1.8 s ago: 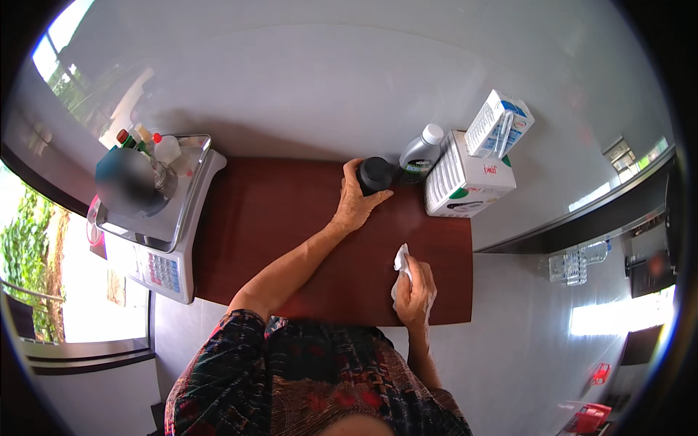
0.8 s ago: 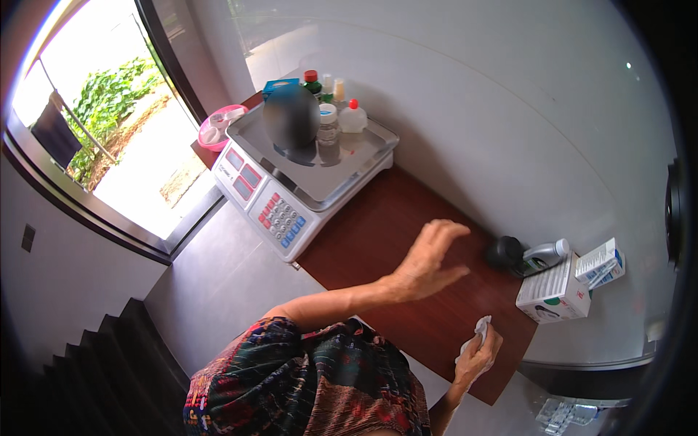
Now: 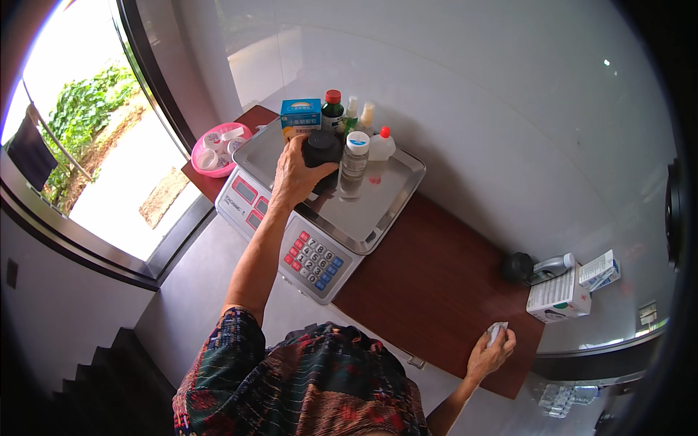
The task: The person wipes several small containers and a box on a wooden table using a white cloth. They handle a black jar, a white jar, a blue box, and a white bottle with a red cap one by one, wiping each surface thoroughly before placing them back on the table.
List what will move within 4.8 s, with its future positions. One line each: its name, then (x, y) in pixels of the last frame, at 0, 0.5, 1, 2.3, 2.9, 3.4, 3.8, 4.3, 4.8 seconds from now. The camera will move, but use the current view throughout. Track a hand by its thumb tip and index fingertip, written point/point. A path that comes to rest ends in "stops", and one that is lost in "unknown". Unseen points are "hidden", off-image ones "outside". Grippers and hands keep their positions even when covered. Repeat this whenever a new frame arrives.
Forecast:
black lidded jar: (321, 154) (359, 229) (434, 294) (439, 302) (436, 299) (431, 295) (430, 295) (430, 295) (434, 304)
white cloth: (496, 334) (490, 334) (428, 306) (454, 297) (446, 322) (451, 308) (430, 349) (445, 314) (449, 327)
left hand: (333, 166)/(309, 136) (386, 256)/(347, 195) (439, 316)/(439, 282) (438, 319)/(441, 281) (436, 319)/(437, 282) (429, 317)/(431, 273) (429, 313)/(431, 275) (430, 317)/(431, 274) (432, 334)/(440, 278)
right hand: (491, 335)/(503, 326) (493, 334)/(499, 323) (424, 313)/(431, 302) (457, 280)/(450, 279) (455, 318)/(457, 304) (453, 289)/(447, 278) (433, 339)/(433, 332) (450, 306)/(453, 298) (445, 320)/(454, 314)

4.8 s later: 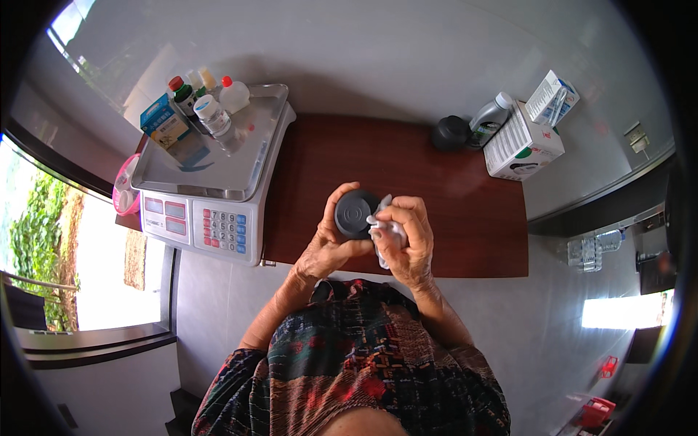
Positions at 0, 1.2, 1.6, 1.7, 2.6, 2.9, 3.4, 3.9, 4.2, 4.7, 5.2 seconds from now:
black lidded jar: (357, 214) (374, 239) (373, 241) (375, 244) (359, 225) (358, 221) (354, 221) (338, 216) (353, 209) (355, 201) (363, 198)
white cloth: (385, 231) (397, 233) (414, 230) (391, 237) (400, 258) (347, 236) (398, 257) (358, 209) (371, 213) (365, 179) (365, 209)
left hand: (373, 247)/(355, 184) (377, 262)/(377, 217) (379, 266)/(379, 218) (383, 269)/(380, 220) (366, 247)/(356, 202) (374, 254)/(362, 202) (360, 244)/(348, 196) (330, 217)/(339, 193) (327, 195)/(364, 195) (343, 182)/(369, 184) (330, 181)/(376, 194)
right hand: (377, 225)/(381, 214) (397, 211)/(388, 207) (406, 221)/(399, 211) (389, 233)/(380, 225) (396, 244)/(390, 238) (354, 249)/(341, 239) (392, 245)/(388, 240) (359, 208)/(357, 191) (356, 238)/(373, 199) (370, 206)/(370, 172) (365, 245)/(352, 230)

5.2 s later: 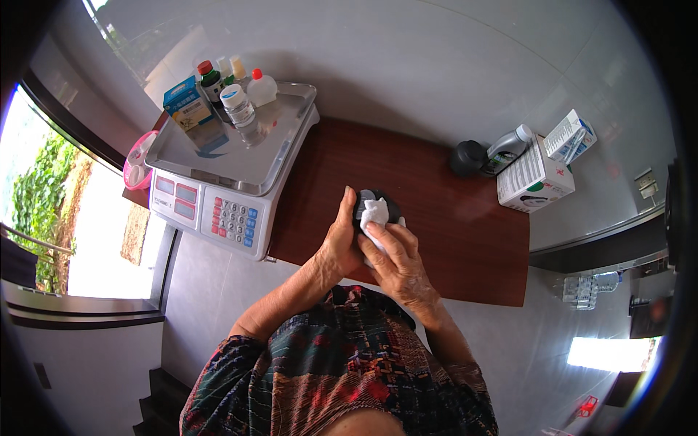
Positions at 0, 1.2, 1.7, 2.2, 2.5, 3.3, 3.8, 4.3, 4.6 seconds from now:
black lidded jar: (375, 209) (385, 234) (372, 209) (368, 223) (367, 213) (365, 217) (362, 222) (366, 223) (361, 215)
white cloth: (375, 220) (472, 211) (414, 233) (400, 236) (388, 238) (393, 231) (392, 229) (406, 211) (379, 233)
left hand: (345, 188)/(388, 206) (374, 210)/(391, 218) (342, 192)/(373, 193) (349, 215)/(376, 209) (341, 197)/(375, 202) (356, 208)/(365, 202) (380, 248)/(363, 203) (384, 248)/(365, 206) (354, 211)/(368, 199)
right hand: (371, 255)/(360, 239) (483, 203)/(488, 186) (417, 226)/(422, 216) (400, 221)/(402, 207) (387, 230)/(395, 215) (393, 219)/(398, 207) (389, 217)/(388, 204) (406, 198)/(407, 188) (373, 228)/(376, 211)

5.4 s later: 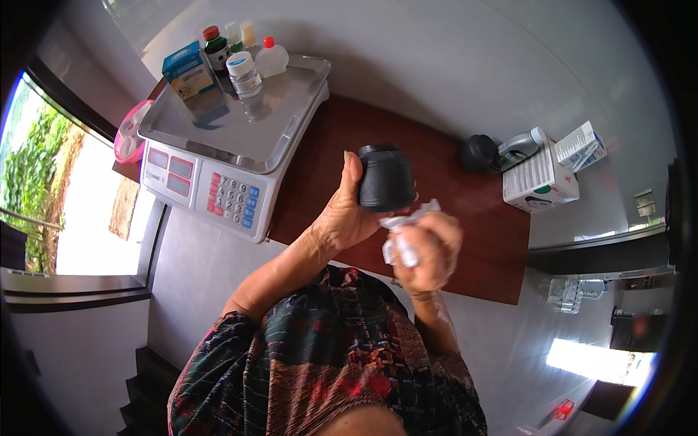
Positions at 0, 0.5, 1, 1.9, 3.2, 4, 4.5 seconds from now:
black lidded jar: (385, 179) (386, 165) (375, 173) (373, 213) (355, 237) (361, 239) (367, 227)
white cloth: (404, 234) (411, 222) (371, 242) (424, 228) (376, 230) (359, 293) (404, 273)
left hand: (334, 153)/(402, 162) (326, 145)/(406, 153) (364, 175)/(369, 152) (385, 233)/(383, 191) (376, 251)/(358, 188) (376, 254)/(358, 187) (383, 254)/(377, 194)
right hand: (393, 231)/(403, 228) (418, 202)/(425, 195) (376, 235)/(372, 218) (413, 225)/(421, 210) (380, 233)/(377, 219) (366, 292)/(360, 279) (401, 273)/(398, 256)

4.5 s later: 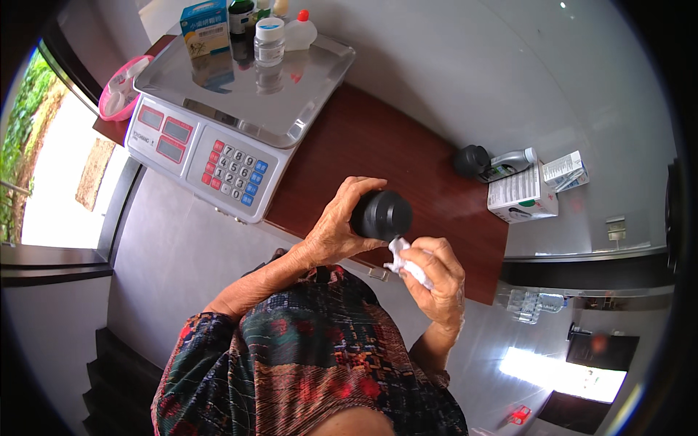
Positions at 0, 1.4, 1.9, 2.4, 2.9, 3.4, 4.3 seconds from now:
black lidded jar: (381, 216) (489, 147) (494, 149) stops
white cloth: (408, 264) (439, 238) (440, 240) (445, 238) (449, 234) (454, 233) (394, 193)
small clear jar with white lid: (269, 41) (269, 41) (269, 41) (269, 41) (268, 48) (346, 119) hidden
left hand: (383, 245)/(388, 185) (489, 166)/(475, 126) (469, 178)/(462, 131) (338, 86)/(319, 43) (279, 60)/(257, 40) (362, 141)/(348, 97) (384, 216)/(389, 178)
right hand: (403, 264)/(407, 247) (433, 242)/(445, 231) (436, 243)/(446, 230) (443, 240)/(451, 227) (447, 237)/(455, 225) (451, 234)/(459, 224) (387, 193)/(394, 182)

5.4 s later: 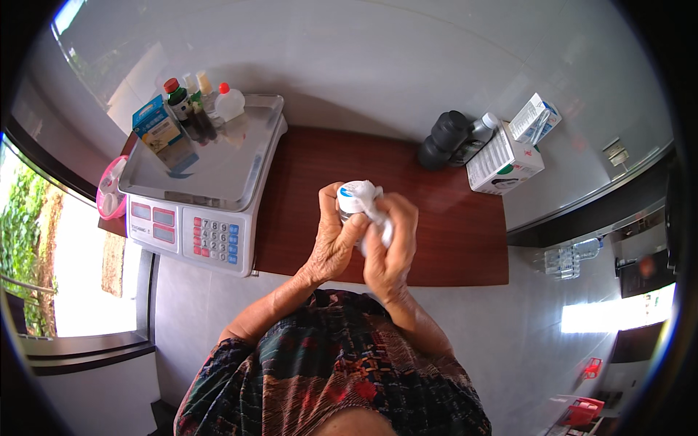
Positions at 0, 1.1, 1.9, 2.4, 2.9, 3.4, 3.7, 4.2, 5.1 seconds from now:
white cloth: (372, 211) (367, 191) (354, 209) (372, 213) (383, 217) (369, 216) (358, 233) (359, 220) (363, 257)
small clear jar with white lid: (351, 205) (348, 216) (338, 206) (347, 219) (358, 227) (350, 219) (349, 211) (345, 232) (339, 263)
left hand: (363, 212)/(351, 186) (352, 212)/(349, 187) (335, 200)/(342, 186) (369, 236)/(346, 200) (372, 240)/(357, 207) (343, 221)/(349, 202) (321, 203)/(347, 201) (333, 208)/(348, 213) (313, 246)/(350, 244)
right hand: (368, 222)/(378, 199) (369, 199)/(363, 186) (354, 220)/(360, 195) (376, 218)/(383, 192) (379, 206)/(378, 203) (380, 204)/(361, 199) (354, 230)/(362, 210) (355, 214)/(357, 199) (356, 243)/(353, 236)

